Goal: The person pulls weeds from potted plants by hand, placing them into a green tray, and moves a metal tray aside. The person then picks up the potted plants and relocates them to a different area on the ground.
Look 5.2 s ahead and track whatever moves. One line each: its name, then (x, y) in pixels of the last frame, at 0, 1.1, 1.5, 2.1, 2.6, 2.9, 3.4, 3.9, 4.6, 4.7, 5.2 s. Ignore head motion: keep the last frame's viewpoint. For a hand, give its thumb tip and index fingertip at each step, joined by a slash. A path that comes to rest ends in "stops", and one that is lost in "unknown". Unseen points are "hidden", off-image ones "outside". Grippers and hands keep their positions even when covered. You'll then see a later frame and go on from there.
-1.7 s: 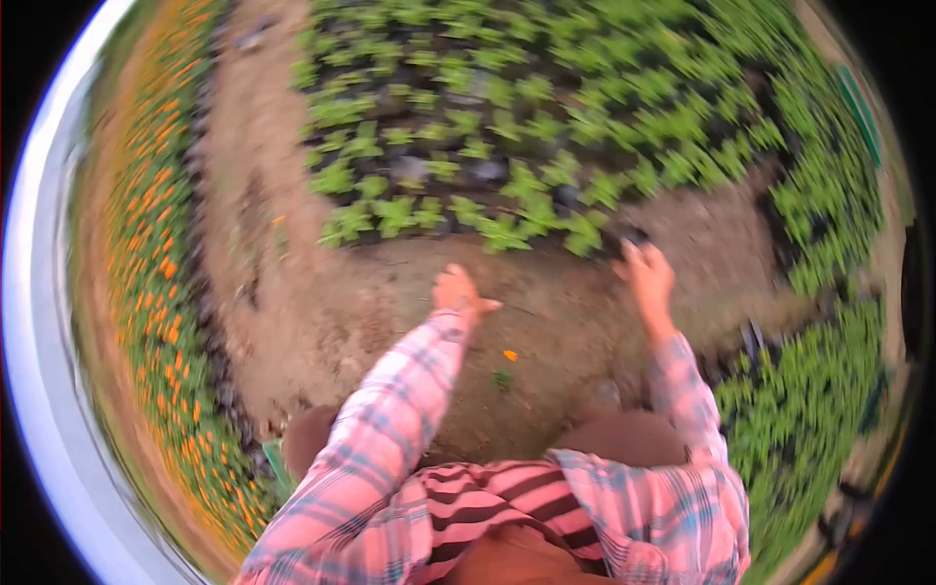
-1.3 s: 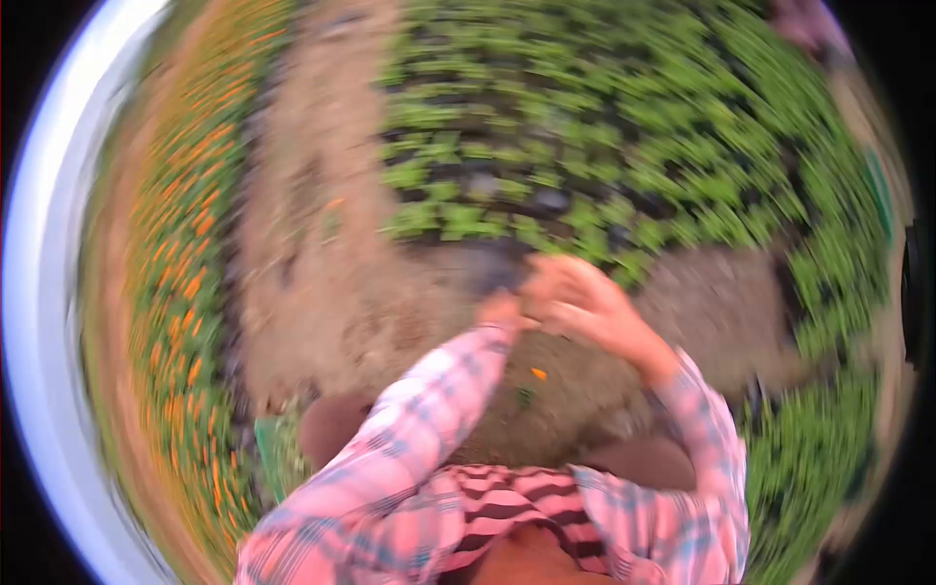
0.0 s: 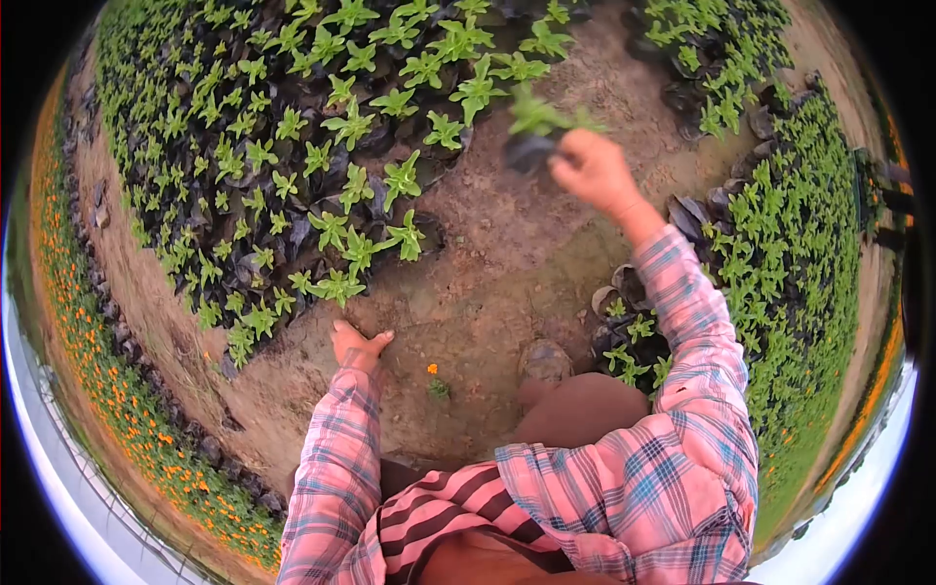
pair of leafy seedlings in black bags: (538, 135) (516, 146) stops
small seedlings in black bags: hidden (612, 111) (620, 25) stops
pair of small seedlings in black bags: hidden hidden (672, 43) (642, 45) (586, 88) stops
leafy seedling in black bag: hidden hidden hidden hidden (653, 19) (643, 19) (674, 54) (699, 89) (654, 62) stops
right hand: (557, 161)/(564, 154) (614, 122)/(616, 98) (616, 90)/(618, 71) (647, 65)/(653, 62) (646, 40)/(651, 30) (649, 37)/(651, 33) (675, 56)/(675, 44) (701, 101)/(706, 97) (692, 58)/(689, 42) (683, 43)/(681, 21) (662, 19)/(657, 4)

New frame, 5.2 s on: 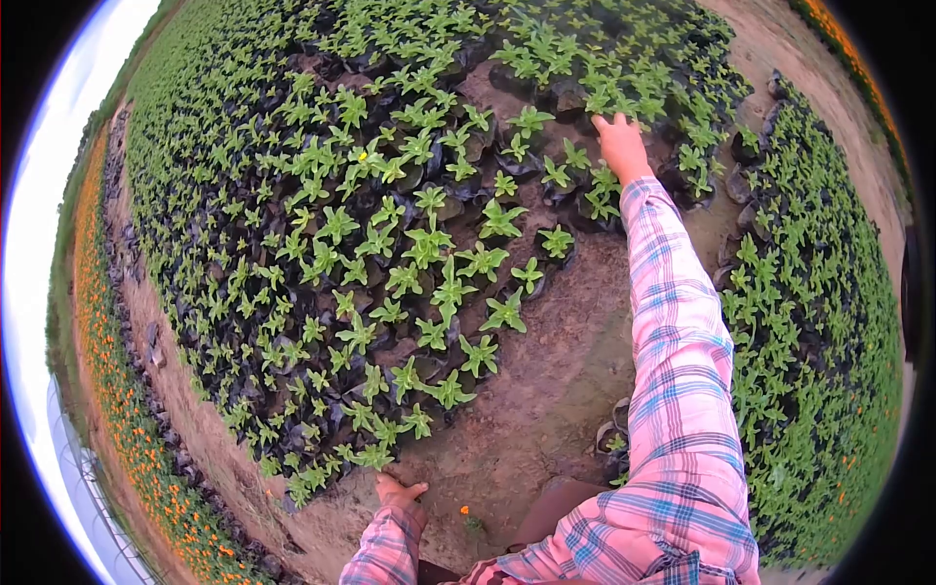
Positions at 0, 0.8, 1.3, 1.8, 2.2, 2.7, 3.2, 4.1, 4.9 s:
crumpled black soil bag: (634, 221) (634, 221) (634, 221) (634, 221) (634, 221) (634, 221) (633, 215) (314, 509) (314, 509)
large seedlings in black bags: (614, 105) (643, 206) (588, 278) (593, 287) stops
pair of green seedlings in black bags: hidden hidden (696, 190) (688, 175) (678, 243) (523, 366) stops
leafy seedling in black bag: hidden hidden hidden hidden hidden hidden hidden (690, 151) (552, 393)
right hand: (607, 134)/(598, 118) (672, 226)/(666, 217) (622, 303)/(611, 296) (682, 197)/(687, 185) (671, 270)/(678, 271) (564, 378)/(556, 371) (634, 231)/(641, 225) (692, 168)/(693, 157) (573, 409)/(561, 404)

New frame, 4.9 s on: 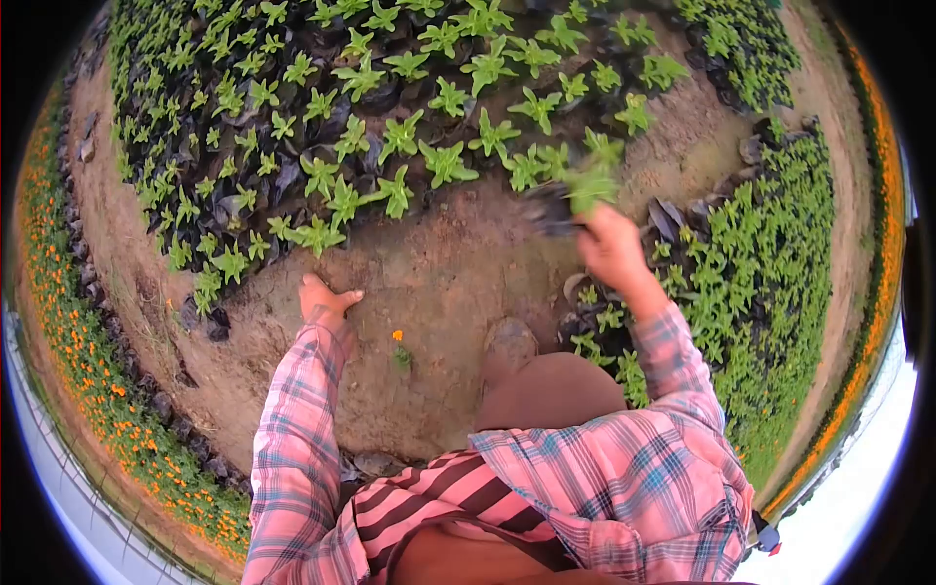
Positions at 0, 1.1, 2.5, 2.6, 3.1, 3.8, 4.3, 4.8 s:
leafy seedling in black bag: (573, 197) (459, 205) (459, 205) (459, 205) hidden hidden hidden hidden
tiny seedlings in open black bags: (670, 222) (679, 232) (387, 256) stops
tiny seedling in wide black bag: hidden (585, 285) (593, 280) (593, 279) (487, 282) (218, 322) (238, 327) (238, 327)
left hand: (358, 296)/(317, 280) (305, 325)/(266, 320) (309, 324)/(276, 320) (309, 324)/(276, 318) (304, 330)/(273, 326) (294, 308)/(288, 315) (310, 310)/(293, 310) (306, 333)/(289, 330)
right hand: (584, 227)/(577, 215) (653, 208)/(655, 210) (576, 290)/(589, 290) (586, 278)/(605, 286) (469, 318)/(479, 316) (229, 359)/(216, 355) (303, 356)/(297, 346) (494, 394)/(499, 391)

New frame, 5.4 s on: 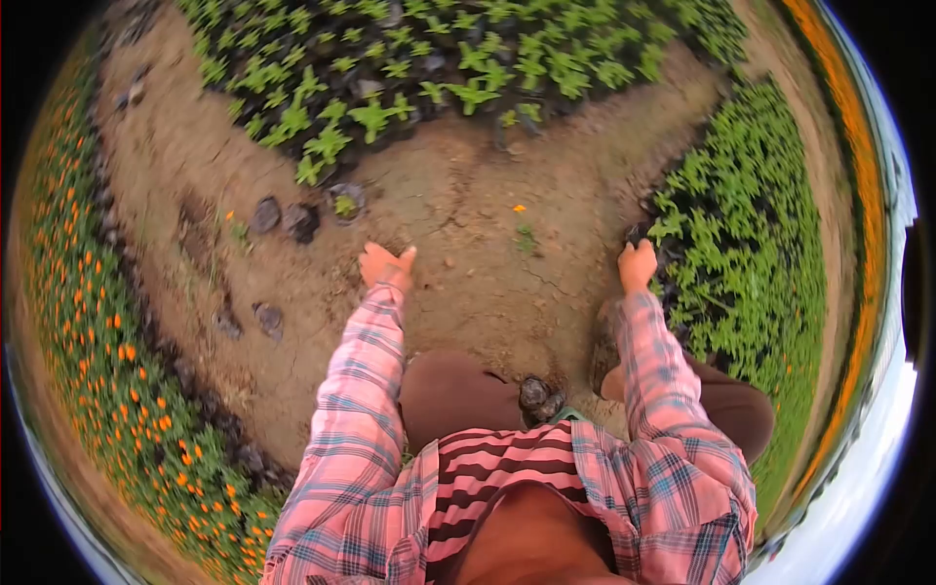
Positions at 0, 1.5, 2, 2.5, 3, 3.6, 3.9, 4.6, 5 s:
green seedlings in black bags: (641, 237) (415, 153) stops
green seedling in black bag: hidden (646, 200) (450, 132) stops
bunch of seedlings in black bags: hidden hidden hidden (682, 184) (666, 184) (395, 229) (383, 235) (379, 222) (379, 222)
small seedling in black bag: hidden hidden hidden hidden hidden hidden (394, 215) (458, 172) (448, 184)
left hand: (414, 254)/(373, 248) (419, 277)/(376, 269) (418, 279)/(374, 268) (418, 278)/(376, 265) (418, 280)/(377, 268) (420, 287)/(392, 275) (421, 288)/(395, 271) (433, 208)/(442, 216) (413, 222)/(414, 235)
right hand: (626, 242)/(635, 246) (628, 211)/(632, 209) (473, 149)/(470, 143) (674, 193)/(683, 187) (672, 186)/(674, 181) (419, 236)/(409, 230) (420, 243)/(403, 233) (485, 185)/(478, 172) (535, 222)/(537, 210)

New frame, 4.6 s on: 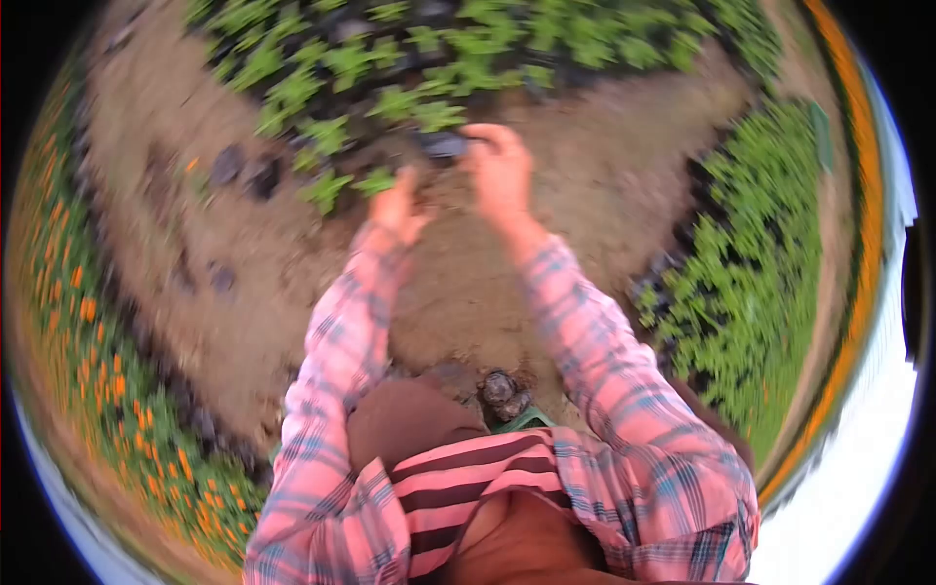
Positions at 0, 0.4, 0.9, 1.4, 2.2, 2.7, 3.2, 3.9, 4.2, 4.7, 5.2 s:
pair of small seedlings in black bags: hidden (653, 288) (651, 277) (659, 269) (510, 139) stops
small seedling in black bag: hidden hidden hidden hidden hidden (718, 181) (684, 146) (596, 119) stops
seedling in loose black bag: hidden hidden hidden hidden hidden hidden hidden (722, 163) (710, 135) (634, 104) (634, 104)
left hand: (408, 171)/(418, 181) (383, 185)/(384, 200) (435, 229)/(399, 203) (437, 232)/(407, 208) (440, 231)/(403, 205) (429, 234)/(393, 207) (440, 235)/(386, 217) (435, 236)/(379, 216) (436, 236)/(380, 217) (437, 237)/(379, 215) (419, 238)/(369, 221)
right hand: (471, 151)/(465, 134) (526, 202)/(531, 188) (646, 262)/(655, 274) (651, 266)/(657, 271) (542, 180)/(540, 168) (709, 199)/(717, 188) (676, 160)/(681, 155) (715, 176)/(718, 169) (704, 148)/(709, 146) (713, 156)/(724, 150) (707, 128)/(708, 123)

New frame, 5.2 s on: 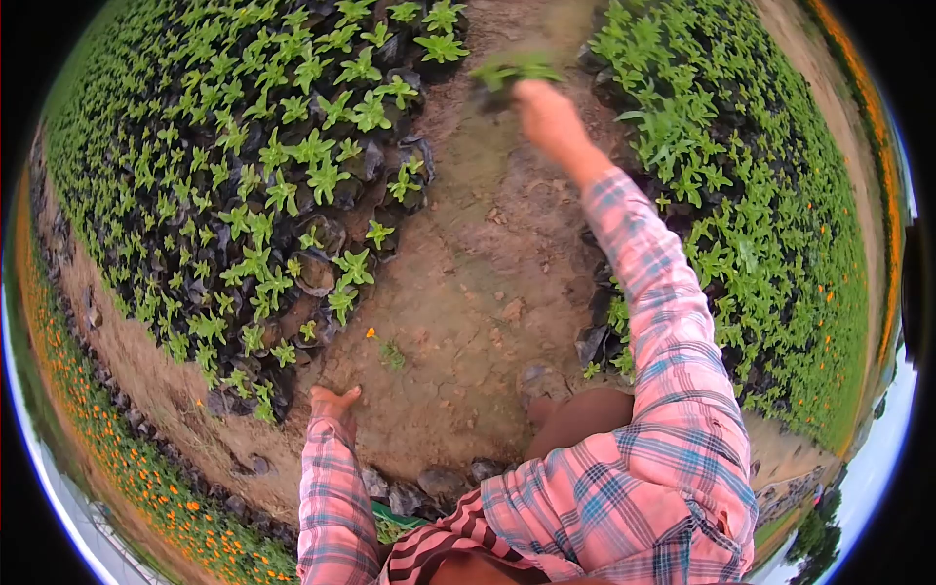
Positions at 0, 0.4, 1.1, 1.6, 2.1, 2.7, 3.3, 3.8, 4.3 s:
leafy seedlings in black bags: (510, 79) (451, 113) stops
leafy seedlings in black bags: hidden (607, 57) (526, 34) (501, 60) stops
green seedlings in black bags: hidden hidden hidden (616, 23) outside (506, 12) stops
leafy seedlings in black bags: hidden hidden hidden hidden (626, 1) (618, 8) outside outside outside
left hand: (356, 390)/(321, 390) (362, 391)/(322, 391) (474, 243)/(442, 243) (479, 237)/(429, 233) stops
right hand: (524, 105)/(519, 99) (584, 87)/(596, 71) (538, 58)/(538, 53) (603, 57)/(613, 45) (570, 15)/(569, 9) (620, 31)/(621, 26) outside (626, 45)/(634, 48) (642, 61)/(639, 72)

